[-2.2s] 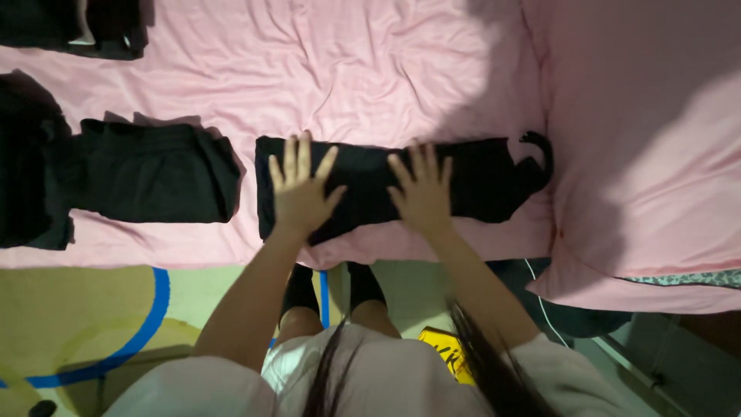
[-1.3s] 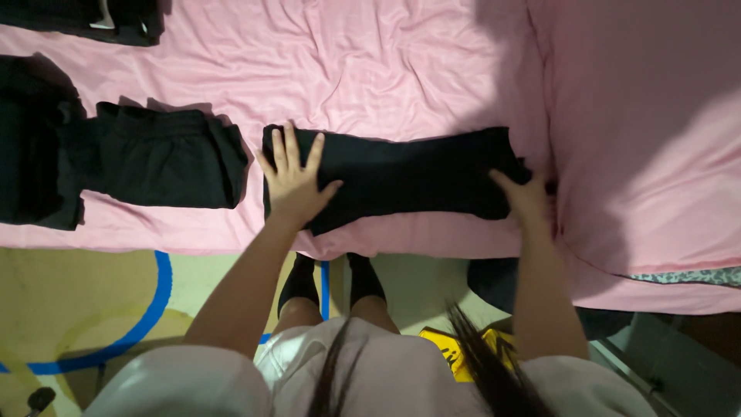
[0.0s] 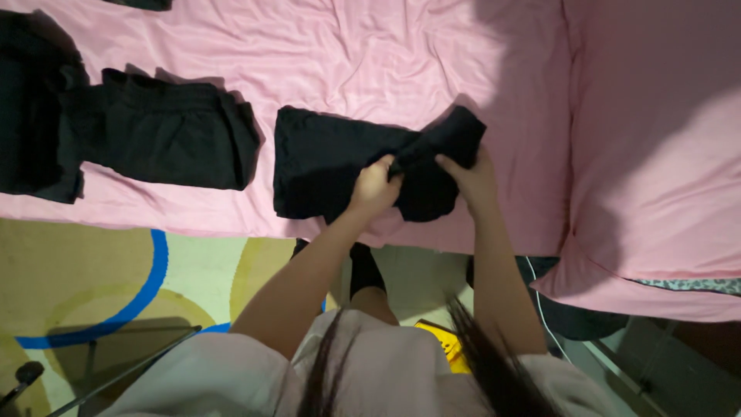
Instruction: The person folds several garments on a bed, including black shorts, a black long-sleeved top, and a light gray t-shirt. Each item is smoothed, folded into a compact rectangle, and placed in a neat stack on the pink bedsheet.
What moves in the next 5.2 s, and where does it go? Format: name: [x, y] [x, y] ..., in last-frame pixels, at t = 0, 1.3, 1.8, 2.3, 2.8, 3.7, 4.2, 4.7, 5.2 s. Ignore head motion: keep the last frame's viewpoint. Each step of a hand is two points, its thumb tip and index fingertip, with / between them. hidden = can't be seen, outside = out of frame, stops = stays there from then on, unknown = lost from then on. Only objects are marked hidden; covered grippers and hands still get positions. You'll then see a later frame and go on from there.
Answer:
black long-sleeved top: [373, 164] [364, 170] [361, 171] [365, 175] [339, 167] [332, 172] [359, 152] [367, 161] [373, 166]
left hand: [400, 175]/[399, 166] [359, 175]/[372, 172] [398, 190]/[378, 152] [417, 208]/[416, 157] [308, 157]/[333, 155] [339, 161]/[317, 115] [292, 143]/[321, 121] [331, 142]/[332, 133] [347, 146]/[325, 133]
right hand: [441, 161]/[461, 139] [411, 167]/[427, 140] [419, 136]/[433, 142] [444, 153]/[472, 145] [338, 210]/[350, 175] [345, 172]/[380, 137] [366, 205]/[359, 176] [382, 201]/[391, 185] [419, 161]/[418, 173]

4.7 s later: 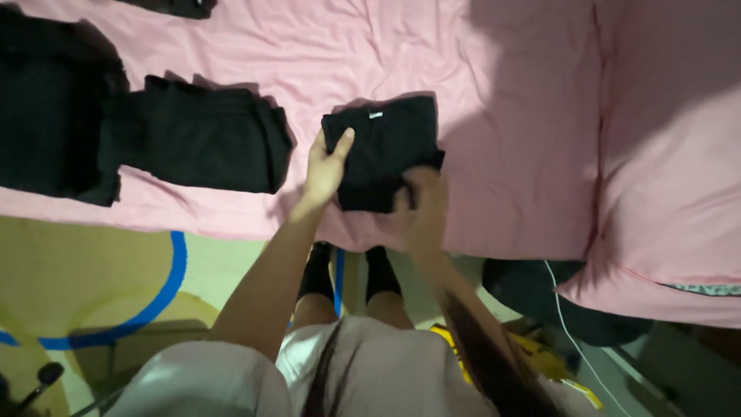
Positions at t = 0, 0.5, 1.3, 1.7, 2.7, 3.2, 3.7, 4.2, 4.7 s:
black long-sleeved top: [384, 153] [390, 158] [326, 84] outside outside outside stops
left hand: [350, 135]/[349, 127] [366, 138]/[342, 127] [290, 77]/[291, 90] outside outside outside outside outside outside
right hand: [402, 190]/[411, 174] [435, 151]/[434, 163] [359, 74]/[362, 80] outside outside outside outside outside outside

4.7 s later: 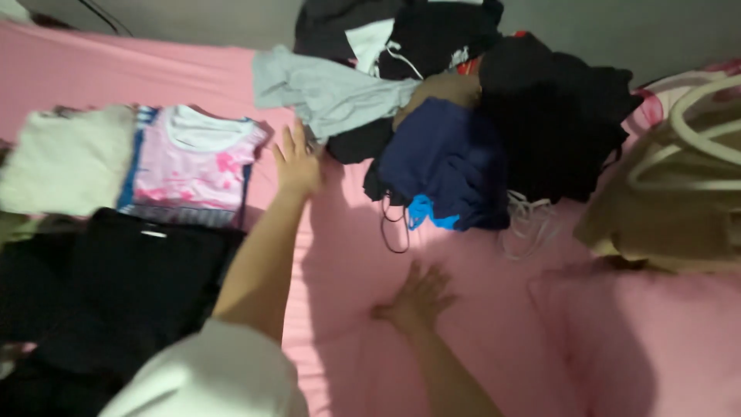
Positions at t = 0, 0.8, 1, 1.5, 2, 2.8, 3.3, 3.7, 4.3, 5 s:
light gray t-shirt: [328, 93] [298, 273] outside outside outside outside outside outside hidden outside
left hand: [322, 171]/[324, 134] [219, 297]/[236, 257] outside unknown
right hand: [371, 313]/[422, 260] [364, 301]/[392, 259] [351, 375]/[367, 312] outside unknown

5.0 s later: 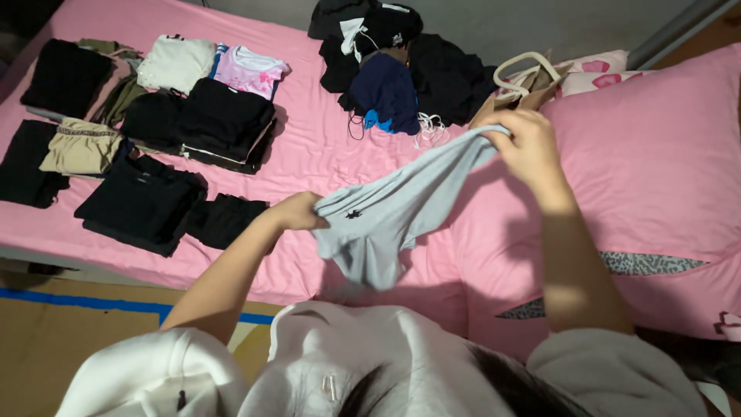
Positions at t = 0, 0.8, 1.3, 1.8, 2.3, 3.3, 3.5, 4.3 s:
light gray t-shirt: [391, 211] [397, 109] [368, 226] [371, 234] [367, 232] [389, 245] [388, 247] [373, 249]
left hand: [325, 227]/[330, 214] [286, 99]/[299, 84] [310, 287]/[320, 279] [311, 269]/[309, 271] [313, 247]/[304, 244] [359, 202]/[360, 182] [363, 202]/[361, 195] [348, 250]/[356, 230]
right hand: [483, 131]/[482, 123] [520, 124]/[518, 119] [449, 295]/[436, 288] [459, 300]/[455, 293] [457, 272]/[460, 274] [448, 240]/[451, 234] [461, 235]/[460, 231] [425, 266]/[435, 249]

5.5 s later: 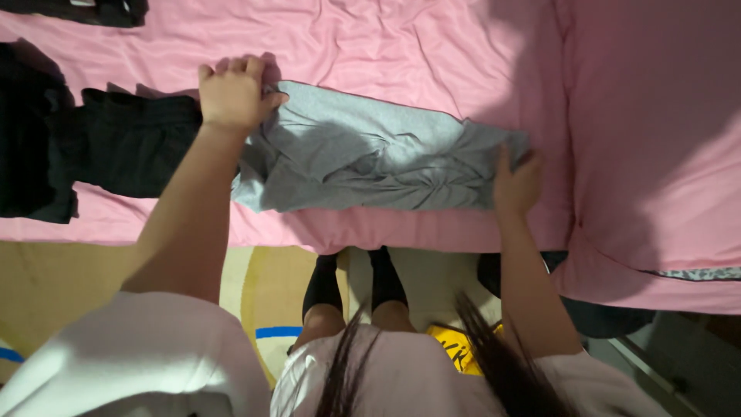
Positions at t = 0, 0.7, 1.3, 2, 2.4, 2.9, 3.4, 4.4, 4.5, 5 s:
light gray t-shirt: [376, 153] [390, 150] [385, 154] [367, 156] [362, 160] [370, 159] [316, 155] [312, 151] [316, 152] [358, 124]
left hand: [285, 99]/[257, 62] [334, 147]/[312, 92] [265, 188]/[245, 180] [369, 187]/[360, 163] [421, 178]/[407, 142] [406, 168]/[394, 144] [361, 157]/[365, 135] [306, 193]/[309, 177] [311, 193]/[314, 177] [305, 127]/[339, 122]
right hand: [503, 147]/[529, 152] [531, 141]/[567, 129] [521, 153]/[542, 144] [476, 167]/[509, 140] [470, 165]/[494, 143] [462, 154]/[487, 147] [397, 172]/[403, 143] [364, 157]/[393, 128] [359, 171]/[361, 153] [347, 223]/[332, 204]

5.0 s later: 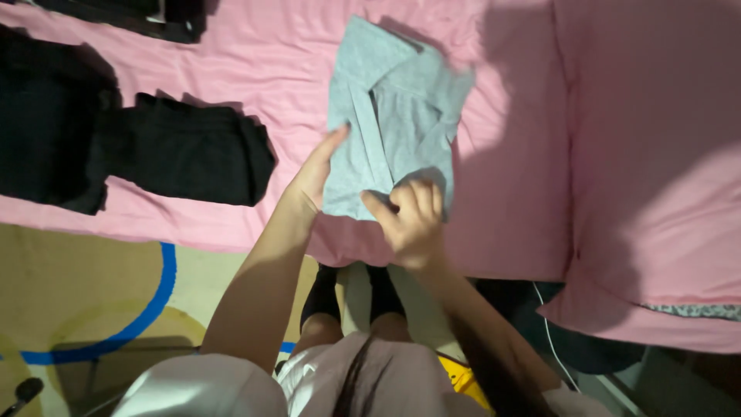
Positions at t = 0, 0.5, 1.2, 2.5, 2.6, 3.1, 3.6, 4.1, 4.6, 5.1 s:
light gray t-shirt: [391, 125] [397, 157] [393, 150] [388, 167] [387, 167] [390, 167] [382, 165] [374, 149] [365, 174] [257, 184]
left hand: [341, 125]/[371, 124] [349, 149]/[338, 135] [355, 107]/[350, 108] [327, 166]/[342, 142] [331, 178]/[341, 154] [355, 138]/[336, 112] [367, 162]/[347, 128] [354, 152]/[330, 128] [340, 147]/[339, 146] [133, 147]/[184, 143]
right hand: [375, 214]/[364, 195] [462, 162]/[464, 152] [450, 120]/[473, 96] [451, 173]/[449, 148] [455, 184]/[452, 166] [448, 143]/[441, 131] [396, 160]/[404, 131] [395, 154]/[420, 126] [393, 169]/[401, 164] [296, 152]/[286, 162]

